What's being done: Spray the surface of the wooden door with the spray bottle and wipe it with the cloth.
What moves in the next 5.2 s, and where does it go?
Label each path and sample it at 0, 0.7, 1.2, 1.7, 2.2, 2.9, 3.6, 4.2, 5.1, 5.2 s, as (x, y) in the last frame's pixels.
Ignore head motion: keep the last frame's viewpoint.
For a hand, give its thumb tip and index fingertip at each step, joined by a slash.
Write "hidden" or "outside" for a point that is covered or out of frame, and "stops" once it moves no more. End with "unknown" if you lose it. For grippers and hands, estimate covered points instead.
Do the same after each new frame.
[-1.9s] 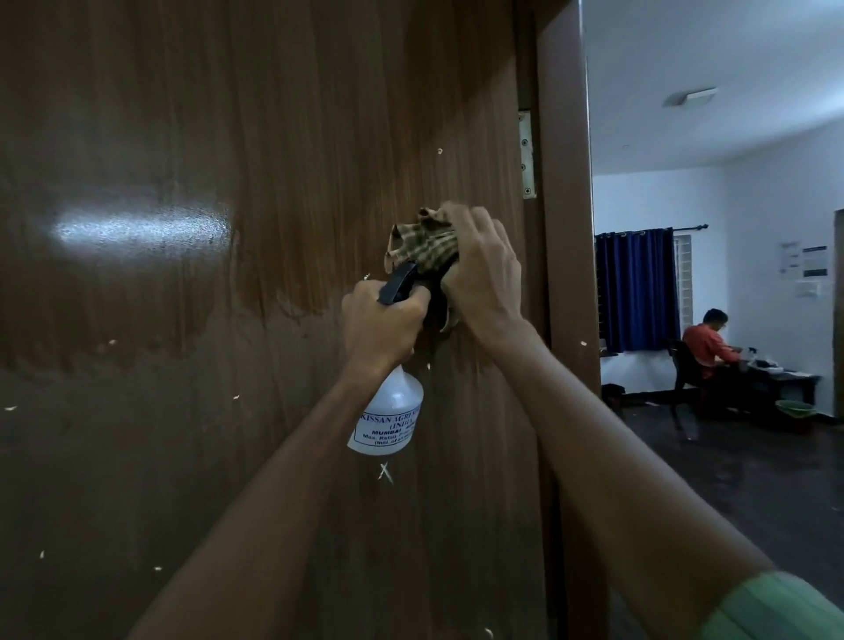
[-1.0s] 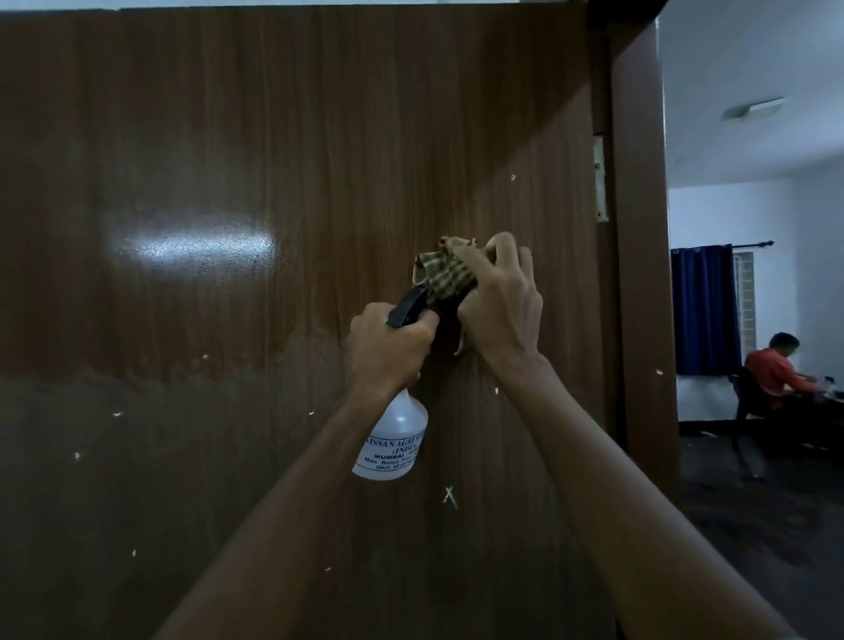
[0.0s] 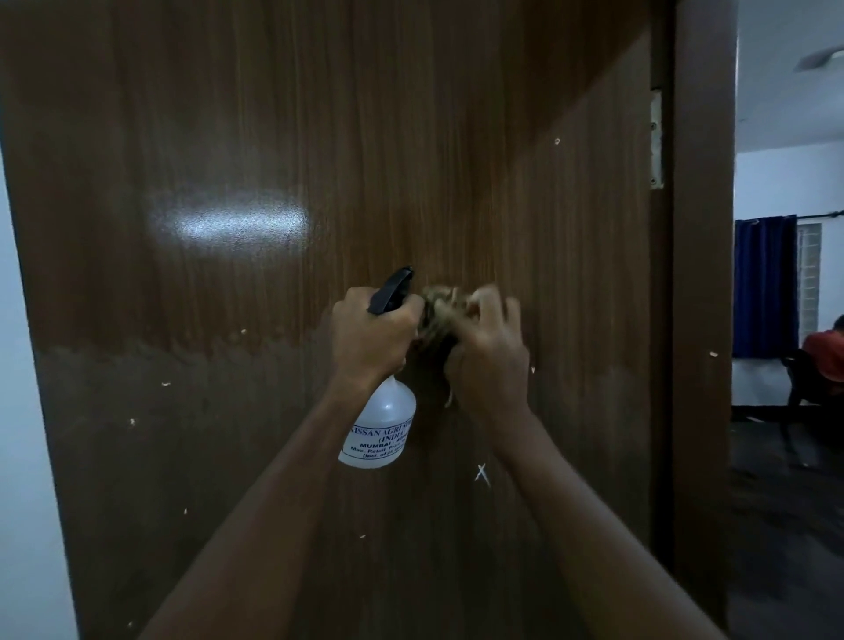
white spray bottle with black nozzle: (388, 402) (319, 431) (269, 434) (221, 447) (174, 474) (147, 491) (92, 496) (60, 471) (1, 495) outside
checkered cloth: (439, 314) (371, 294) (329, 299) (292, 310) (269, 346) (246, 380) (175, 342) (160, 362) (113, 377) (104, 376)
left hand: (408, 300)/(407, 329) (346, 339)/(337, 365) (298, 335)/(286, 365) (248, 344)/(244, 374) (208, 376)/(207, 404) (190, 394)/(180, 428) (139, 397)/(125, 430) (107, 372)/(98, 402) (68, 391)/(48, 424) (72, 404)/(37, 438)
right hand: (463, 320)/(449, 302) (406, 298)/(391, 275) (350, 296)/(342, 284) (308, 335)/(315, 292) (303, 369)/(292, 325) (252, 409)/(245, 381) (196, 364)/(183, 332) (165, 388)/(174, 355) (135, 401)/(125, 372) (130, 387)/(129, 357)

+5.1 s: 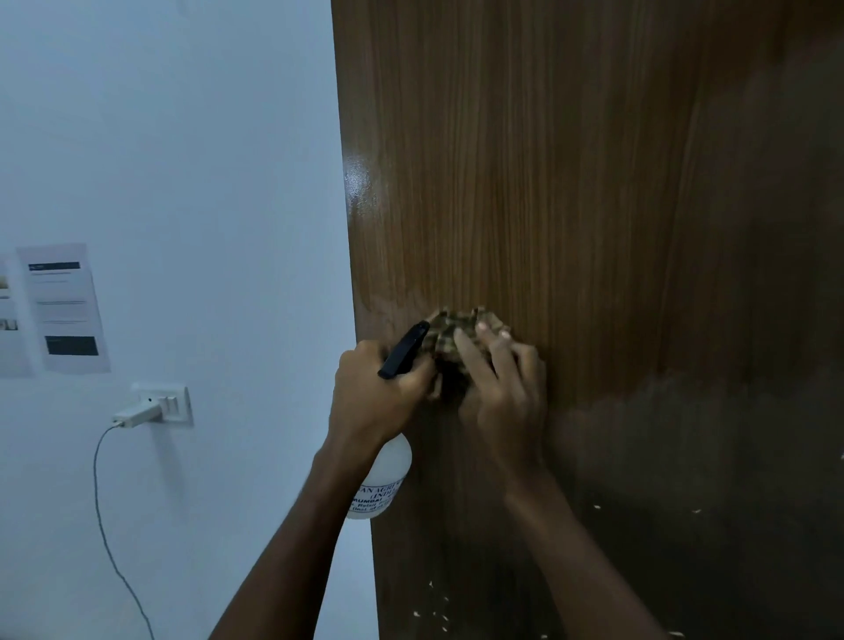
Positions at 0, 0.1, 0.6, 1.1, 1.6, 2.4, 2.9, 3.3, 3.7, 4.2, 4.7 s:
white spray bottle with black nozzle: (390, 458) (383, 472) (357, 481) (339, 472) (320, 478) (326, 550) (363, 557) (390, 567) (414, 588) (439, 557) (447, 523)
checkered cloth: (456, 335) (454, 334) (420, 285) (370, 335) (354, 298) (386, 463) (417, 473) (437, 428) (479, 345) (474, 435) (511, 389)
left hand: (431, 348)/(409, 384) (427, 363)/(403, 398) (396, 374)/(369, 412) (361, 371)/(343, 414) (342, 384)/(335, 414) (345, 444)/(343, 479) (375, 448)/(378, 480) (401, 453)/(406, 484) (454, 480)/(446, 508) (453, 447)/(454, 475) (476, 424)/(468, 450)
right hand: (486, 362)/(470, 330) (495, 346)/(476, 314) (457, 312)/(445, 267) (404, 352)/(382, 322) (389, 313)/(365, 281) (397, 474)/(388, 453) (430, 484)/(414, 461) (458, 450)/(436, 423) (523, 359)/(487, 314) (471, 457)/(464, 431) (544, 401)/(515, 370)

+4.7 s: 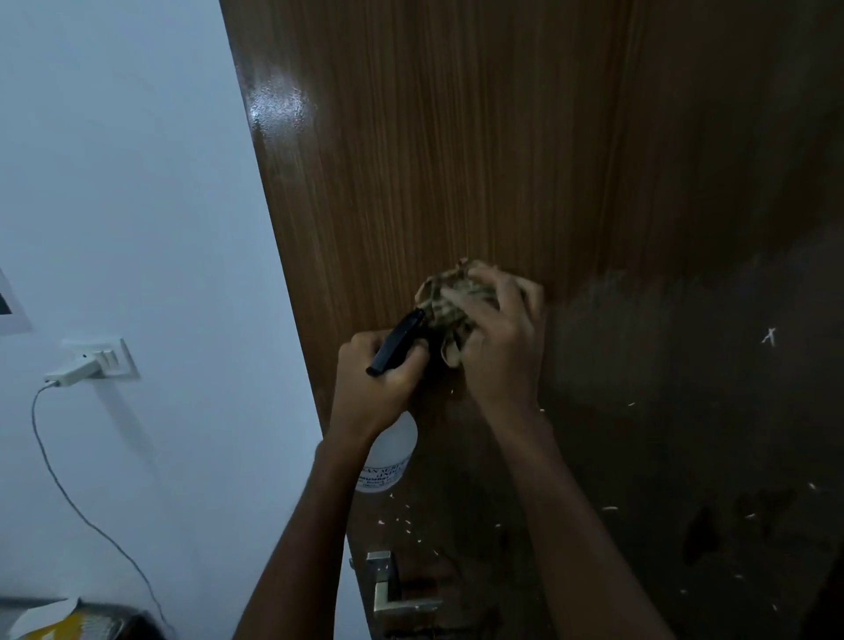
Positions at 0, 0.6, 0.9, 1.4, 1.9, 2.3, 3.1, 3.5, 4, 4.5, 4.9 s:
white spray bottle with black nozzle: (394, 437) (458, 435) (497, 450) (526, 437) (513, 425) (558, 416) (659, 405) (701, 389) (737, 380) (792, 364) (817, 363)
checkered cloth: (452, 302) (500, 313) (565, 278) (540, 352) (550, 377) (604, 344) (703, 257) (749, 248) (787, 240) (829, 234) outside
left hand: (418, 341)/(412, 367) (474, 335)/(464, 368) (525, 354)/(500, 385) (528, 341)/(518, 377) (527, 327)/(518, 359) (571, 319)/(561, 351) (664, 310)/(670, 340) (713, 295)/(721, 323) (747, 286)/(752, 314) (806, 265)/(811, 294) (832, 263)/(829, 290)
right hand: (485, 311)/(457, 282) (524, 329)/(502, 310) (614, 297)/(588, 254) (542, 380)/(528, 355) (556, 392)/(556, 373) (606, 354)/(600, 336) (740, 274)/(712, 246) (788, 253)/(760, 233) (811, 251)/(790, 233) outside outside

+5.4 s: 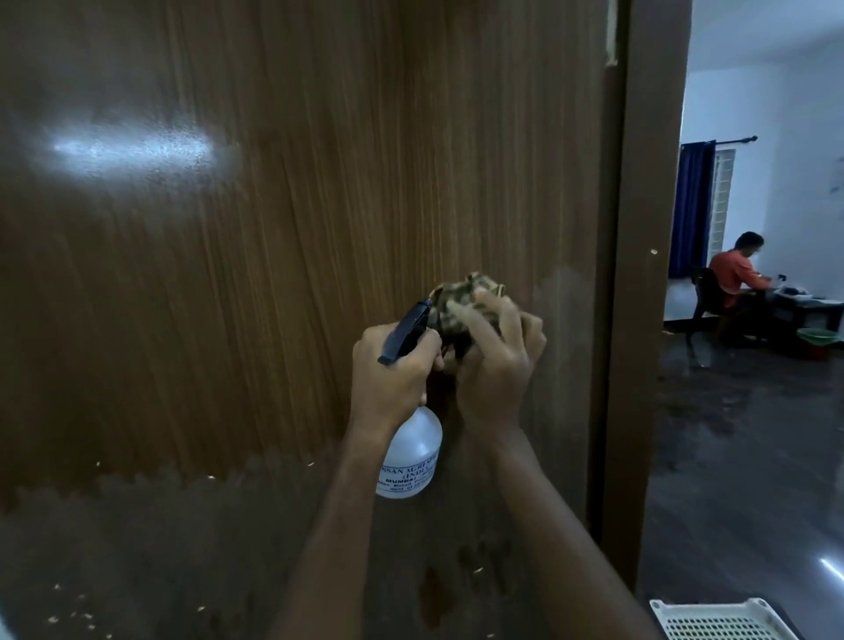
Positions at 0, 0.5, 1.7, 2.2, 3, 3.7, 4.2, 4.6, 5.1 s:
white spray bottle with black nozzle: (417, 435) (485, 430) (484, 495) (473, 535) (482, 546) (434, 577) (414, 562) (394, 563) (335, 575)
checkered cloth: (462, 309) (527, 333) (550, 349) (535, 392) (533, 402) (505, 388) (461, 396) (430, 409) (378, 409)
left hand: (430, 334)/(435, 361) (496, 336)/(503, 358) (504, 406)/(505, 432) (490, 440)/(491, 469) (494, 450)/(497, 478) (462, 477)/(443, 510) (434, 463)/(418, 496) (405, 463)/(390, 497) (347, 471)/(334, 508)
right hand: (465, 319)/(461, 309) (528, 346)/(529, 335) (572, 369)/(559, 343) (552, 407)/(548, 387) (549, 426)/(543, 392) (537, 407)/(514, 374) (496, 401)/(473, 384) (453, 416)/(438, 399) (405, 425)/(391, 399)

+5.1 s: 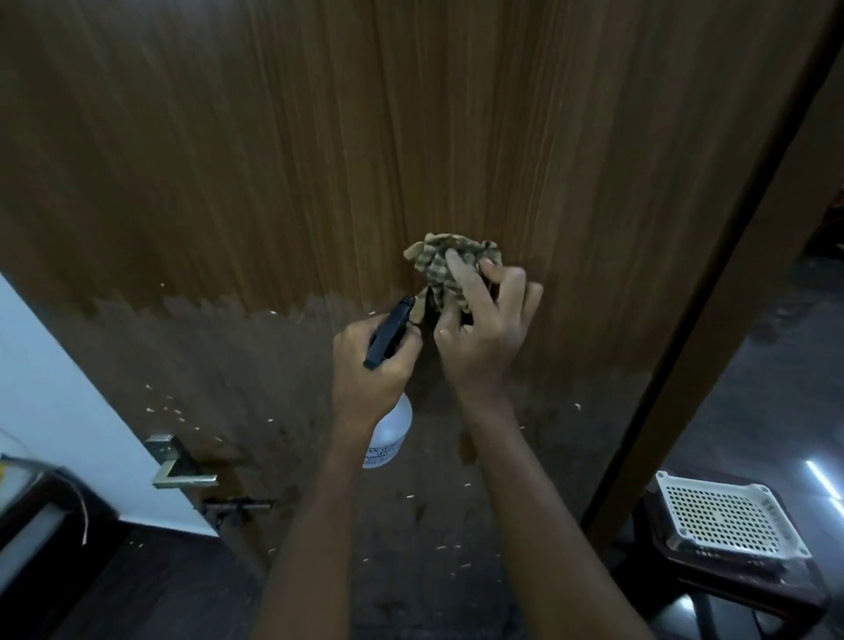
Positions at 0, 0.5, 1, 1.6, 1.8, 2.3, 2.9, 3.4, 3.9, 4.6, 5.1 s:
white spray bottle with black nozzle: (393, 418) (322, 433) (287, 439) (219, 444) (205, 445) (182, 432) (128, 431) (79, 435) (31, 431) outside outside
checkered cloth: (446, 267) (396, 302) (353, 328) (311, 379) (294, 304) (254, 311) (202, 299) (173, 309) (152, 345) (68, 305) (35, 277)
left hand: (407, 327)/(393, 360) (343, 340)/(336, 369) (308, 344)/(300, 373) (248, 350)/(246, 377) (232, 352)/(229, 379) (212, 340)/(202, 370) (165, 339)/(148, 369) (122, 346)/(100, 374) (69, 337)/(76, 358) (27, 357)/(24, 384) (32, 375)/outside
right hand: (473, 288)/(462, 256) (421, 323)/(403, 296) (359, 338)/(354, 328) (326, 389)/(319, 370) (319, 322)/(307, 291) (280, 331)/(265, 302) (224, 310)/(210, 290) (190, 326)/(177, 305) (157, 356)/(139, 337) (87, 321)/(84, 298) (65, 298)/(35, 261)

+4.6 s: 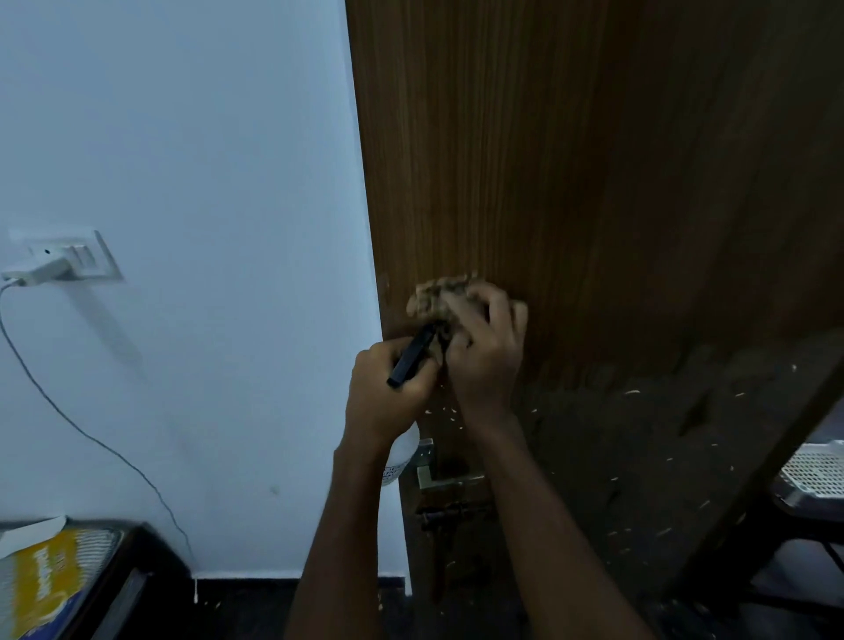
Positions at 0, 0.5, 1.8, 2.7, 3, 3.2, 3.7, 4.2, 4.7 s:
white spray bottle with black nozzle: (402, 445) (365, 464) (363, 493) (365, 485) (380, 495) (395, 486) (432, 476) (467, 451) (507, 450)
checkered cloth: (442, 301) (431, 274) (419, 384) (421, 427) (440, 401) (452, 436) (479, 396) (509, 393) (544, 381)
left hand: (430, 350)/(427, 376) (391, 374)/(373, 408) (401, 422)/(392, 441) (394, 412)/(390, 438) (408, 418)/(401, 443) (423, 410)/(421, 433) (458, 399)/(457, 419) (488, 376)/(487, 393) (527, 372)/(524, 394)
right hand: (471, 314)/(456, 293) (457, 292)/(446, 257) (446, 395)/(429, 379) (422, 440)/(412, 426) (460, 415)/(450, 400) (462, 453)/(464, 431) (492, 414)/(492, 391) (506, 410)/(510, 387) (553, 393)/(554, 371)

